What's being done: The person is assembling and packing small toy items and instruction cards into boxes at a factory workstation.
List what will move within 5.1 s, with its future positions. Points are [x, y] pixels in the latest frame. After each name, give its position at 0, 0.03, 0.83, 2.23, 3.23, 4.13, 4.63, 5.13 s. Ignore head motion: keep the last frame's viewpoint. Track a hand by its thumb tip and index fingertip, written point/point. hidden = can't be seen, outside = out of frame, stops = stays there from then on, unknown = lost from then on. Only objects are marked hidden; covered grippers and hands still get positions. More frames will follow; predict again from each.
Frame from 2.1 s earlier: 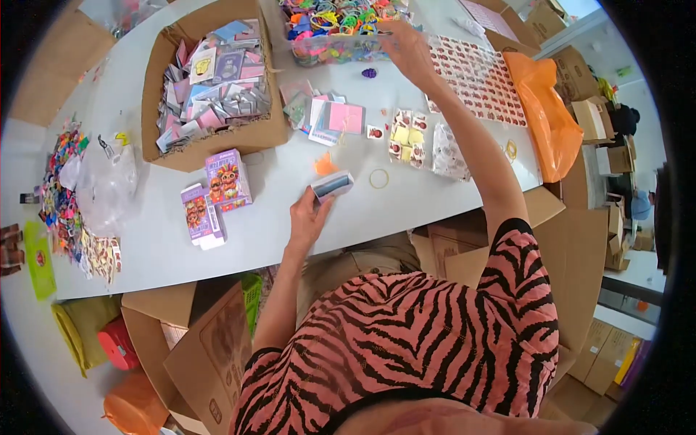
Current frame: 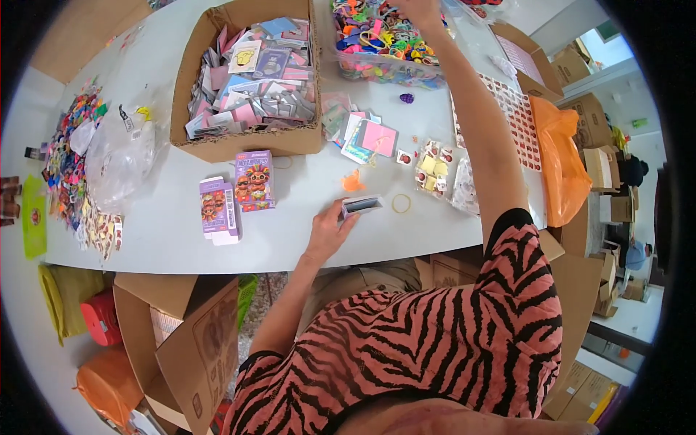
purple cartoon toy box: [361, 206] [361, 205] [364, 198] [357, 206] [351, 211] stops
right hand: outside/[390, 5] outside/[395, 4] [394, 176]/[390, 174] [371, 217]/[362, 204] [360, 209]/[351, 200] [356, 206]/[353, 202] [363, 206]/[364, 204] [364, 207]/[359, 203]

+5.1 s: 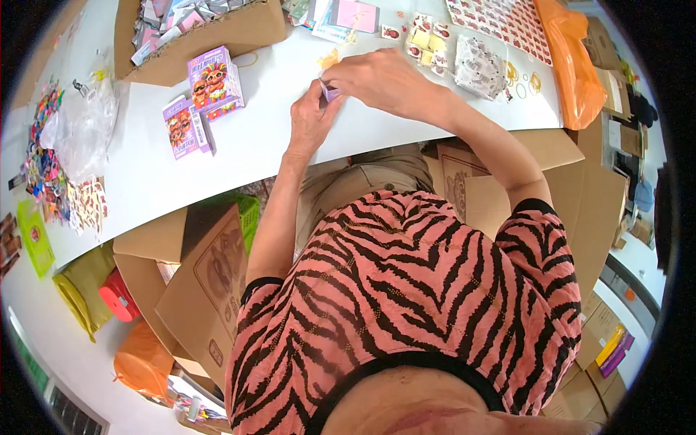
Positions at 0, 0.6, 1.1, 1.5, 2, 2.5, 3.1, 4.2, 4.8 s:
purple cartoon toy box: [331, 94] [362, 117] [377, 161] [383, 186] [389, 186] [394, 190] [394, 187] [380, 163] [203, 76]
left hand: [341, 97]/[327, 90] [356, 135]/[348, 116] [371, 177]/[339, 132] [367, 190]/[359, 163] [371, 183]/[367, 173] [375, 181]/[375, 172] [381, 164]/[379, 161] [376, 169]/[361, 140] [226, 84]/[178, 68]
right hand: [344, 84]/[337, 81] [386, 122]/[377, 87] [397, 159]/[387, 134] [400, 180]/[391, 160] [401, 180]/[389, 158] [408, 179]/[396, 170] [406, 166]/[399, 164] [395, 153]/[389, 142] [320, 116]/[308, 107]

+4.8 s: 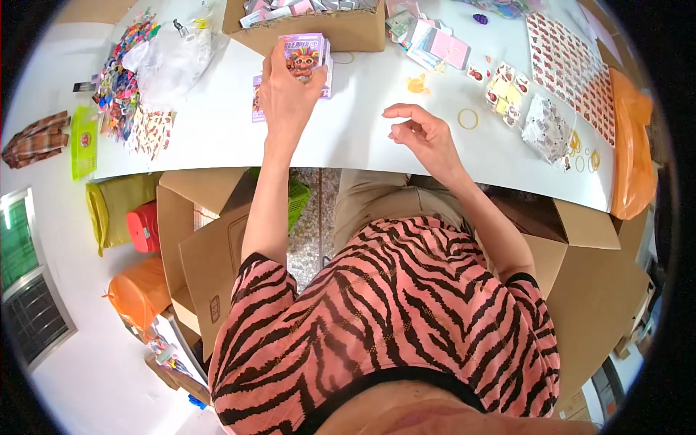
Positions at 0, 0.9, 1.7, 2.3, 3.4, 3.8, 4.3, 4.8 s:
purple cartoon toy box: [260, 100] [271, 92] [399, 147] [447, 129] [428, 153] [434, 170] [436, 171] [440, 171]
left hand: [320, 73]/[282, 45] [290, 102]/[247, 89] [389, 140]/[390, 101] [462, 158]/[447, 109] [437, 154]/[417, 112] [442, 189]/[445, 165] [439, 188]/[443, 164] [446, 190]/[449, 168]
right hand: [394, 130]/[386, 118] [411, 141]/[403, 135] [429, 132]/[418, 95] [462, 130]/[465, 100] [443, 144]/[442, 133] [451, 167]/[450, 131] [458, 165]/[445, 149] [457, 158]/[453, 154]

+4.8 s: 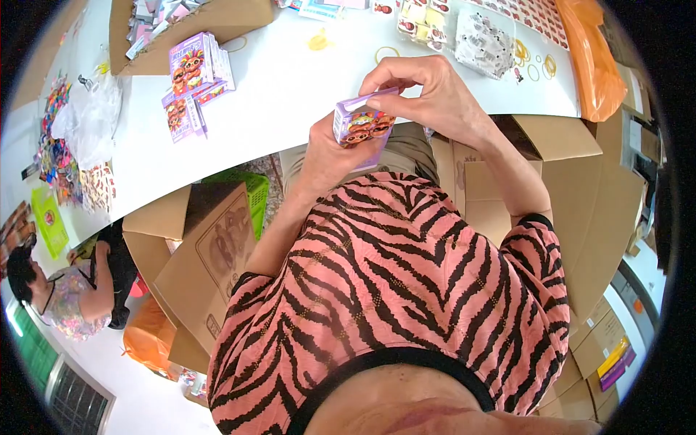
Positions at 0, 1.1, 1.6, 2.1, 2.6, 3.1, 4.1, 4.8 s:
purple cartoon toy box: [363, 123] [370, 122] [314, 82] [321, 66] [326, 63] stops
light blue card packet: hidden hidden hidden hidden hidden hidden [381, 9] [334, 15]
left hand: [379, 141]/[377, 115] [333, 106]/[333, 84] [323, 93]/[318, 75] [325, 79]/[314, 67] [327, 76]/[316, 66] [331, 76]/[319, 69] stops
right hand: [376, 103]/[369, 100] [380, 94]/[364, 84] [364, 58]/[355, 52] [366, 4]/outside outside outside outside outside

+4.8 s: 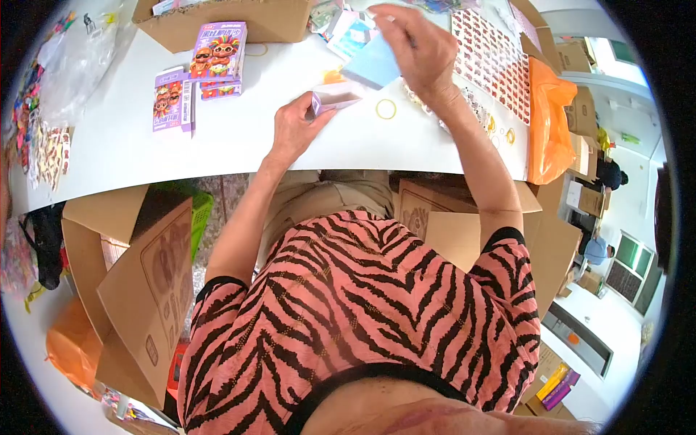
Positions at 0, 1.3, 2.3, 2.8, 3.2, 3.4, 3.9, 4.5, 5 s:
purple cartoon toy box: [335, 99] [328, 103] [333, 103] [346, 113] [339, 109] [339, 109] [338, 109] [347, 107] [346, 112]
light blue card packet: [373, 62] [327, 100] [333, 102] [342, 109] [339, 108] [339, 107] [338, 107] [347, 106] [347, 107]
yellow cartoon sticker sheet: [426, 86] [426, 86] [427, 79] [370, 105] hidden hidden hidden hidden hidden
black and white sticker sheet: [467, 119] [467, 119] [467, 119] [467, 119] [467, 119] [467, 119] [466, 115] [445, 103] hidden
left hand: [332, 111]/[319, 105] [326, 116]/[321, 103] [329, 119]/[326, 104] [345, 124]/[343, 111] [336, 123]/[334, 109] [337, 123]/[334, 108] [336, 122]/[332, 108] [342, 122]/[338, 109] [346, 124]/[339, 114]
right hand: [381, 20]/[381, 10] [441, 81]/[437, 68] [429, 77]/[429, 69] [374, 108]/[371, 97] [430, 94]/[431, 80] [462, 107]/[467, 96] [459, 115]/[463, 109] [419, 105]/[422, 91] [370, 114]/[368, 98]

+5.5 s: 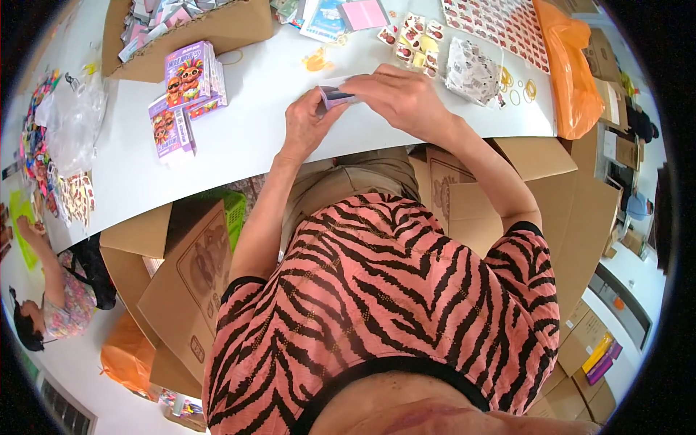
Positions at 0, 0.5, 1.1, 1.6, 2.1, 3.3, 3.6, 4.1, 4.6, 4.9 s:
purple cartoon toy box: [338, 97] [351, 101] [354, 106] [353, 106] [352, 105] [343, 97] stops
orange plastic toy: [316, 61] [316, 61] [316, 61] [316, 66] [357, 57] [343, 89] [345, 90] [348, 68] [346, 79] [344, 90]
right hand: [365, 97]/[351, 87] [374, 88]/[362, 75] [375, 83]/[366, 67] [325, 70]/[307, 61] [351, 68]/[346, 58] [365, 90]/[351, 79] [361, 92]/[350, 81] [366, 69]/[360, 64] [364, 82]/[360, 75] [364, 87]/[352, 79]

